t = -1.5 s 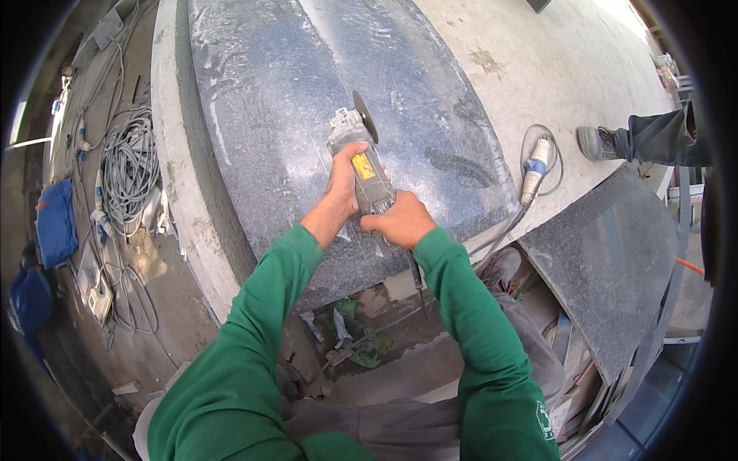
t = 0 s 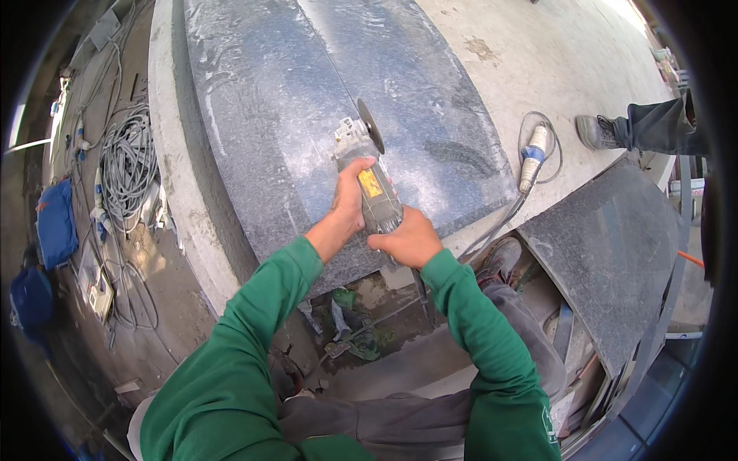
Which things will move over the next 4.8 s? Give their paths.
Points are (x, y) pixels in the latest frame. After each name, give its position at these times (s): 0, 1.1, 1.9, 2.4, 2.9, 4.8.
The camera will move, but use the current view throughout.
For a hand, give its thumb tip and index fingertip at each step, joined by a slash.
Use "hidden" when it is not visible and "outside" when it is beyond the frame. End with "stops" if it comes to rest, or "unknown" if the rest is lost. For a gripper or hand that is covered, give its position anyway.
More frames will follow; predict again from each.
grey angle grinder with yellow label: (371, 183) (355, 138) (354, 139) (375, 189) (369, 176) (377, 195)
left hand: (370, 159)/(379, 168) (354, 118)/(365, 131) (353, 118)/(364, 131) (373, 162)/(382, 171) (366, 150)/(376, 160) (373, 168)/(384, 177)
right hand: (373, 241)/(382, 226) (356, 196)/(372, 187) (357, 197)/(372, 190) (375, 245)/(384, 231) (367, 234)/(379, 221) (378, 250)/(385, 235)

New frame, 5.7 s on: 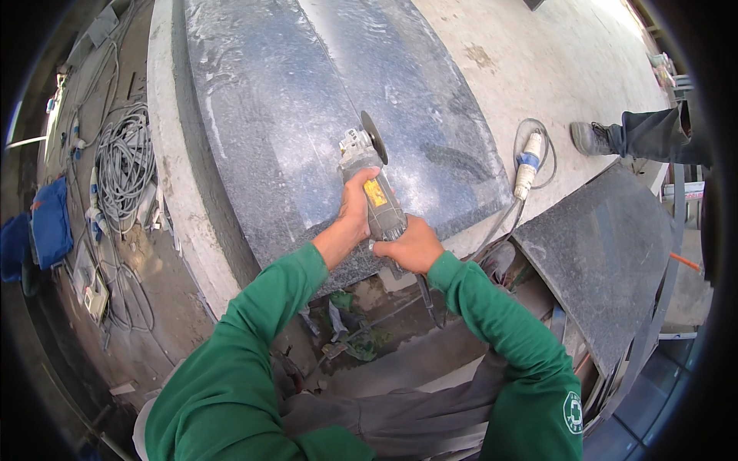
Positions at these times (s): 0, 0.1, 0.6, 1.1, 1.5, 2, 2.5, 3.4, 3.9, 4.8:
grey angle grinder with yellow label: (377, 194) (372, 182) (376, 197) (366, 172) (372, 183) (372, 189) (377, 200) (380, 205) (370, 181) (385, 216)
left hand: (373, 168)/(383, 178) (369, 157)/(380, 168) (373, 169)/(384, 179) (364, 148)/(376, 160) (370, 157)/(380, 167) (370, 163)/(380, 174) (376, 175)/(386, 185) (376, 179)/(388, 187) (367, 158)/(377, 168) (384, 191)/(392, 200)
right hand: (375, 249)/(383, 234) (371, 237)/(379, 224) (377, 250)/(385, 238) (370, 226)/(382, 218) (371, 237)/(380, 225) (371, 245)/(380, 231) (377, 256)/(388, 238) (381, 258)/(389, 241) (371, 239)/(381, 226) (386, 270)/(395, 249)

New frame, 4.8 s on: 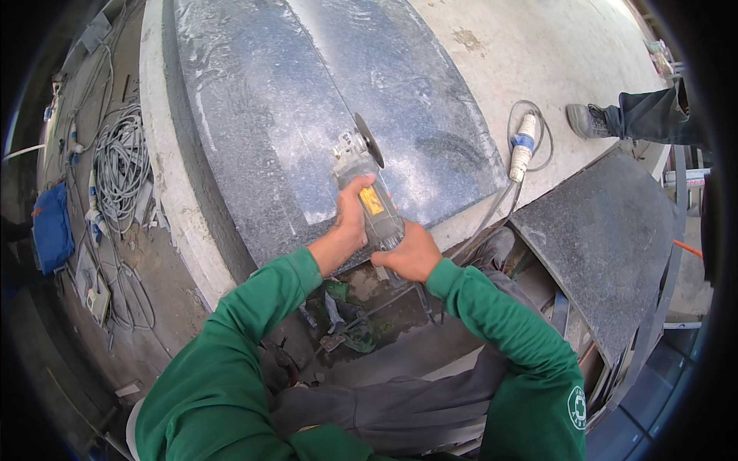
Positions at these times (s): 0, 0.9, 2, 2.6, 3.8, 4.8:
grey angle grinder with yellow label: (372, 201) (374, 203) (355, 162) (371, 199) (358, 170) (365, 185)
left hand: (370, 175)/(380, 185) (369, 176)/(381, 185) (353, 140)/(365, 151) (367, 173)/(379, 184) (356, 147)/(368, 158) (362, 161)/(375, 171)
right hand: (376, 256)/(385, 235) (375, 258)/(384, 237) (358, 220)/(372, 208) (370, 254)/(381, 236) (360, 227)/(372, 215) (369, 241)/(379, 229)

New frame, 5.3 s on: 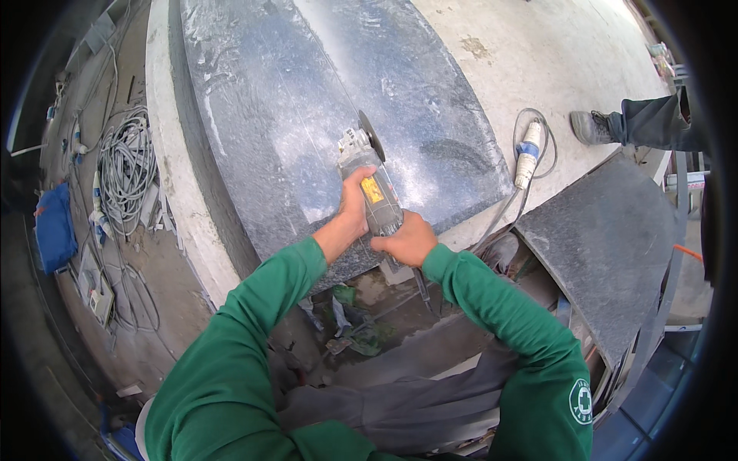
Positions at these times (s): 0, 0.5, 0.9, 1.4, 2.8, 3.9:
grey angle grinder with yellow label: (374, 190) (350, 136) (315, 82) (313, 59) (309, 342) (570, 207)
left hand: (370, 166)/(382, 176) (341, 102)/(367, 109) (301, 34)/(343, 39) outside/(322, 3) (196, 381)/(337, 254) (616, 138)/(593, 136)
right hand: (373, 246)/(383, 228) (455, 227)/(463, 214) (478, 368)/(481, 371) (441, 368)/(451, 379) (462, 351)/(462, 359) (480, 365)/(474, 365)

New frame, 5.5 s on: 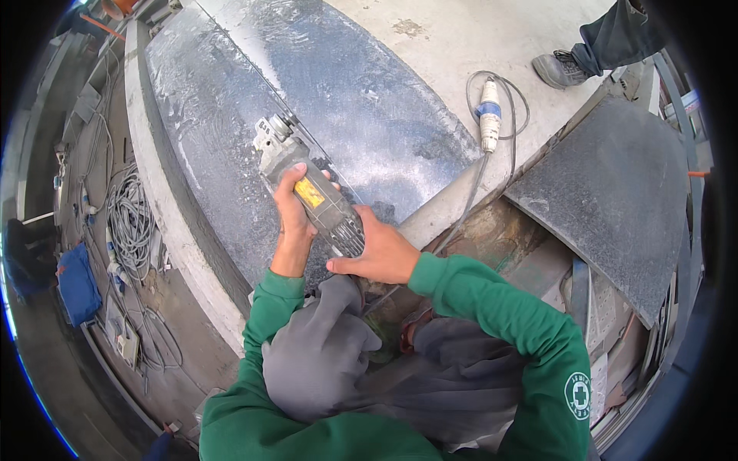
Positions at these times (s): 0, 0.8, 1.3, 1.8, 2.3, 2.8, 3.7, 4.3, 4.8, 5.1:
grey angle grinder with yellow label: (314, 192) (337, 211) (340, 207) (340, 205) (341, 204) (323, 183) (331, 191) (341, 206) (326, 184) (333, 195)
left hand: (296, 165)/(312, 165) (325, 186)/(339, 190) (330, 185)/(343, 188) (329, 184)/(346, 188) (331, 184)/(343, 188) (315, 162)/(330, 169) (321, 168)/(334, 173) (332, 183)/(344, 188) (317, 163)/(332, 169) (323, 171)/(338, 179)
right hand: (344, 250)/(361, 216) (348, 259)/(355, 231) (352, 257)/(357, 232) (351, 256)/(358, 232) (350, 256)/(356, 233) (333, 235)/(340, 223) (338, 242)/(345, 234) (351, 259)/(355, 247) (334, 237)/(342, 229) (341, 246)/(348, 237)

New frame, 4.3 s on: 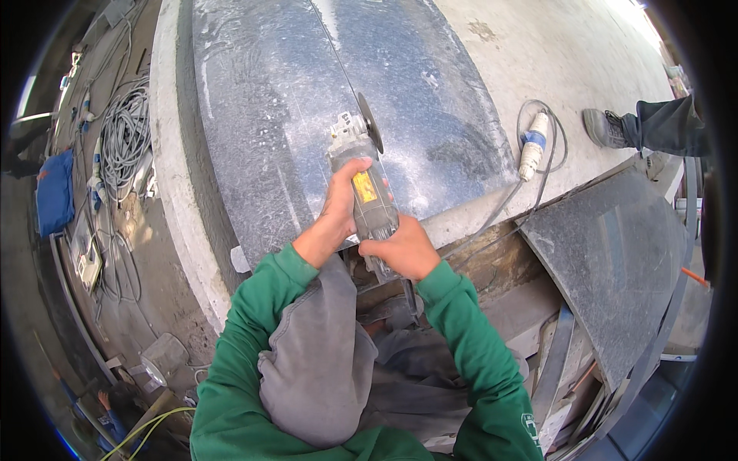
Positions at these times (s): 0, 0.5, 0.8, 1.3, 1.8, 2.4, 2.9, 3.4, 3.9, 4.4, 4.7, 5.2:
grey angle grinder with yellow label: (367, 187) (357, 157) (362, 172) (372, 198) (367, 190) (368, 194) (376, 212) (360, 168) (372, 203) (377, 217) (370, 196) (375, 204)
left hand: (367, 159)/(373, 168) (355, 133)/(365, 144) (360, 143)/(369, 156) (371, 171)/(378, 181) (366, 161)/(375, 171) (369, 165)/(375, 174) (375, 183)/(383, 194) (360, 141)/(369, 154) (372, 174)/(378, 185) (376, 189)/(383, 199) (369, 167)/(378, 180) (372, 169)/(380, 179)
right hand: (363, 247)/(367, 234) (352, 218)/(359, 212) (356, 230)/(363, 222) (368, 258)/(373, 244) (363, 250)/(368, 238) (364, 253)/(370, 242) (373, 272)/(378, 257) (357, 228)/(363, 220) (369, 263)/(373, 252) (374, 278)/(380, 262) (366, 257)/(371, 248) (369, 260)/(373, 249)

